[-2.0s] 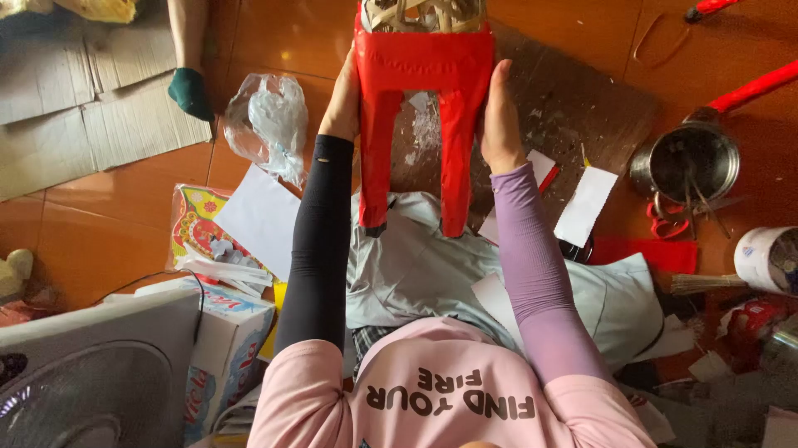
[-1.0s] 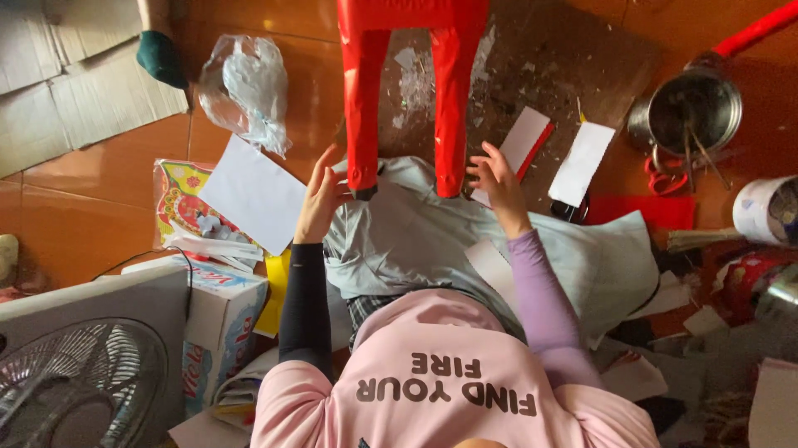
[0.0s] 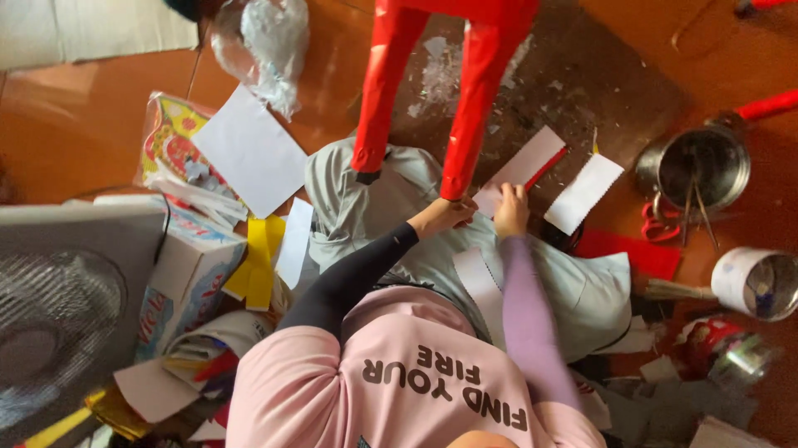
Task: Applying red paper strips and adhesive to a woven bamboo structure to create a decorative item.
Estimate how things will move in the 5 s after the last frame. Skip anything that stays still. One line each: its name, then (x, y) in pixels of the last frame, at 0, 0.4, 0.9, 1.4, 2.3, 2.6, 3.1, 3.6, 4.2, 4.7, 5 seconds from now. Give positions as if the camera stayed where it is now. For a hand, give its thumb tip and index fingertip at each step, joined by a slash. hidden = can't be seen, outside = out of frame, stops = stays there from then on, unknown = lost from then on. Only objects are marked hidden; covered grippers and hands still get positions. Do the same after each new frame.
red paper strip with white back: (521, 168) (513, 153) (534, 157) (555, 164) (513, 159) (508, 156) (502, 152) (513, 138) (501, 170) (514, 167) (535, 137)
glue applicator stick: (687, 212) (687, 212) (687, 212) (715, 189) (531, 170) (520, 147) (494, 207) (517, 218) (510, 163) (550, 144) (532, 214)
left hand: (473, 209)/(477, 209) (498, 182)/(503, 188) (488, 187)/(496, 187) (491, 187)/(499, 180) (483, 188)/(491, 185) (481, 187)/(490, 181) (483, 176)/(494, 182) (476, 168)/(494, 165) (468, 193)/(480, 196) (481, 185)/(494, 183) (500, 141)/(515, 137)
right hand: (497, 198)/(501, 188) (482, 193)/(489, 182) (626, 193)/(649, 187) (702, 205)/(723, 197) (542, 208)/(544, 189) (530, 183)/(527, 164) (506, 252)/(504, 235) (517, 264)/(519, 249) (511, 203)/(513, 185) (533, 191)/(539, 179) (536, 258)/(535, 250)

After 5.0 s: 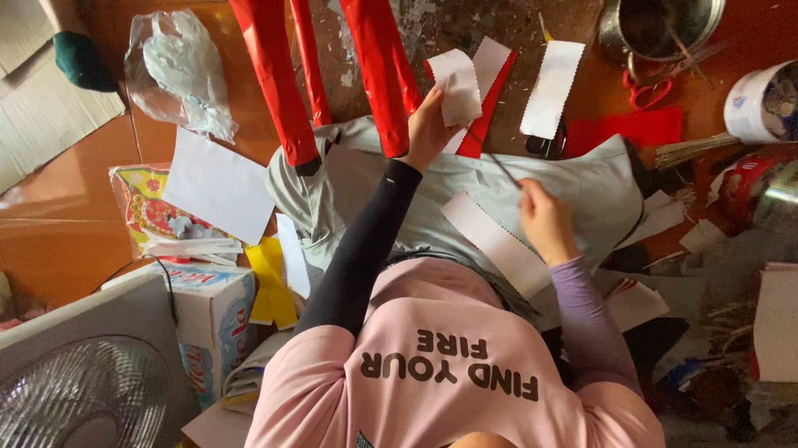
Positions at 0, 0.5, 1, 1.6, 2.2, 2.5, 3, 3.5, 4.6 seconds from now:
woven bamboo horse frame with red legs: (318, 25) (318, 25) (318, 25) (318, 25) (318, 25) (318, 25) outside outside outside
red paper strip with white back: (456, 87) (478, 101) (494, 128) outside outside outside outside outside outside
glue applicator stick: (495, 159) (663, 75) stops
left hand: (440, 90)/(455, 77) (451, 93)/(475, 88) (485, 137)/(469, 86) (316, 72)/(311, 55) outside outside outside outside outside
right hand: (523, 194)/(520, 185) (571, 97)/(595, 44) (531, 132)/(535, 133) outside outside outside outside outside outside

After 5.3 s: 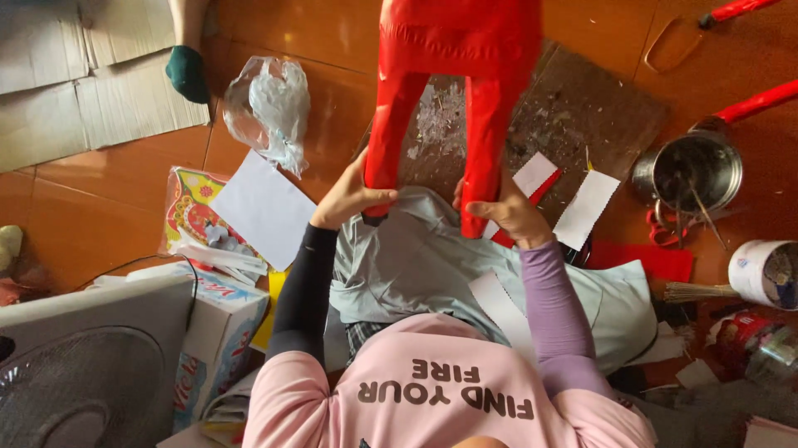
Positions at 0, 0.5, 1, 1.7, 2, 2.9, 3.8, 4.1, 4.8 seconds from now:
woven bamboo horse frame with red legs: (458, 44) (484, 104) (490, 112) (465, 86) stops
red paper strip with white back: (530, 180) (530, 180) (530, 180) (530, 180) (530, 180) (533, 183) (504, 177) (504, 158) (514, 156)
glue applicator stick: (678, 212) (678, 212) (678, 212) (678, 212) (689, 203) (724, 175) (526, 156) (509, 180) (522, 231)
left hand: (398, 196)/(390, 139) (407, 111)/(430, 106) (418, 117)/(435, 113) (432, 193)/(432, 194) (473, 219)/(472, 214) (486, 208)/(476, 205) (469, 203)/(470, 203) (478, 199)/(476, 204) (485, 186)/(487, 193)
right hand: (466, 206)/(474, 140) (490, 176)/(476, 172) (488, 167)/(470, 161) (467, 242)/(471, 231) (487, 231)/(488, 220) (695, 218)/(698, 204) (530, 197)/(530, 180) (516, 230)/(515, 204) (526, 281)/(524, 263)

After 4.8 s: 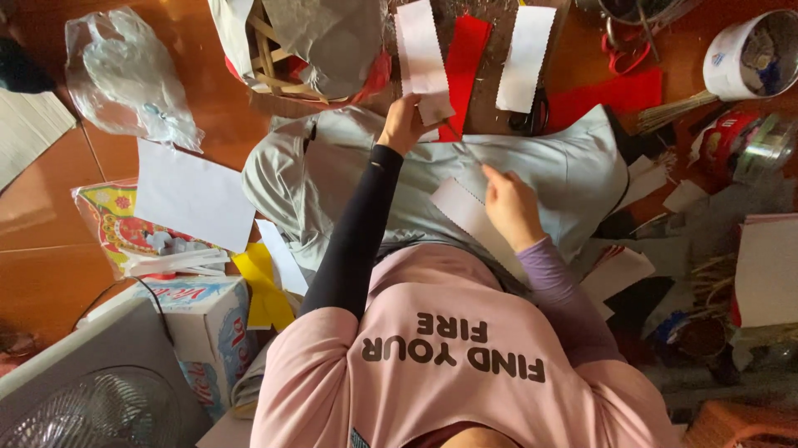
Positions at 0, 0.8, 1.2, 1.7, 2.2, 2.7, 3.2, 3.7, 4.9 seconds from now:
woven bamboo horse frame with red legs: (303, 47) (303, 47) (303, 47) (303, 47) (303, 47) outside outside (370, 2) (348, 36)
red paper strip with white back: (424, 62) (442, 111) (401, 144) (334, 124) (334, 85) (354, 81) (368, 79) (364, 89) (350, 84)
glue applicator stick: (464, 143) (547, 78) (611, 27) (611, 27) (611, 27) hidden hidden hidden hidden
left hand: (418, 97)/(421, 105) (427, 91)/(440, 97) (420, 131)/(407, 98) (285, 126)/(282, 111) (240, 37)/(261, 38) (247, 8)/outside outside/(278, 9) (271, 11)/outside (251, 33)/outside
right hand: (489, 186)/(482, 169) (571, 65)/(592, 13) (450, 129)/(451, 125) (453, 94)/(451, 89) (449, 62)/(439, 61) (444, 45)/(432, 38) (439, 31)/(431, 27) (428, 30)/outside outside

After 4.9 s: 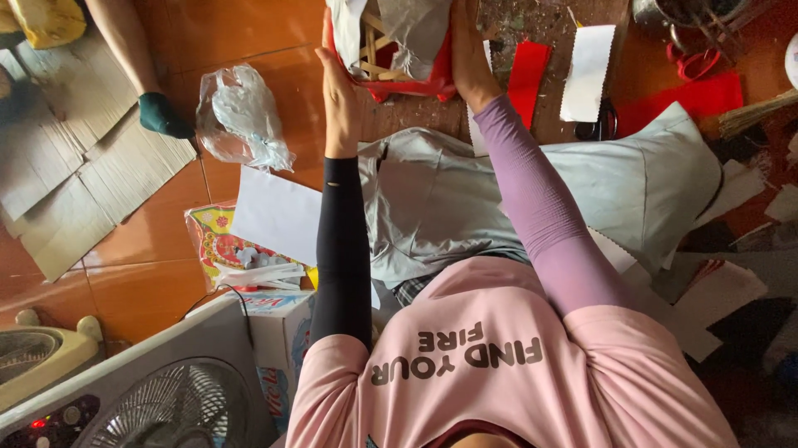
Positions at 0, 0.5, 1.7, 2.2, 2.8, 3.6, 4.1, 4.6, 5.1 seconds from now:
woven bamboo horse frame with red legs: (393, 40) (336, 54) stops
red paper strip with white back: (479, 131) (476, 101) (478, 96) (465, 110) (468, 99) (479, 123) (480, 143) (466, 147) (401, 129)
glue applicator stick: hidden hidden (536, 54) (483, 106) (512, 174) (512, 73) (676, 30) stops
left hand: (319, 54)/(329, 8) (458, 148)/(457, 144) (476, 145)/(479, 138) (477, 157)/(474, 153) (463, 135)/(476, 130) (463, 162)/(477, 160) (459, 143)/(475, 143) (462, 166)/(450, 129) (323, 145)/(320, 135)
right hand: (465, 12)/outside (487, 123)/(486, 118) (570, 94)/(561, 85) (509, 132)/(504, 120) (537, 205)/(532, 192) (533, 127)/(527, 101) (536, 124)/(572, 51) (483, 147)/(480, 142) (473, 131)/(472, 123)

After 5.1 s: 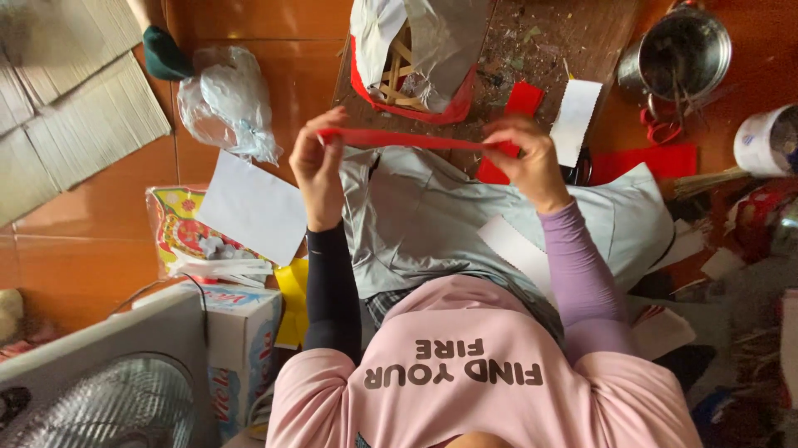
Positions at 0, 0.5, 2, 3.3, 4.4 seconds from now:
red paper strip with white back: (418, 139) (414, 109) (404, 102) (365, 125) (365, 125)
red paper strip with white back: (515, 118) (515, 118) (515, 118) (501, 138) (494, 134)
glue applicator stick: (677, 93) (677, 93) (677, 93) (677, 93) (689, 65)
left hand: (345, 142)/(345, 130) (315, 47)/(336, 34) (321, 57)/(325, 28) (489, 170)/(482, 171) (468, 152)/(464, 142)
right hand: (485, 153)/(486, 145) (487, 103)/(484, 101) (482, 69)/(499, 34) (505, 181)/(502, 164) (655, 106)/(678, 81)

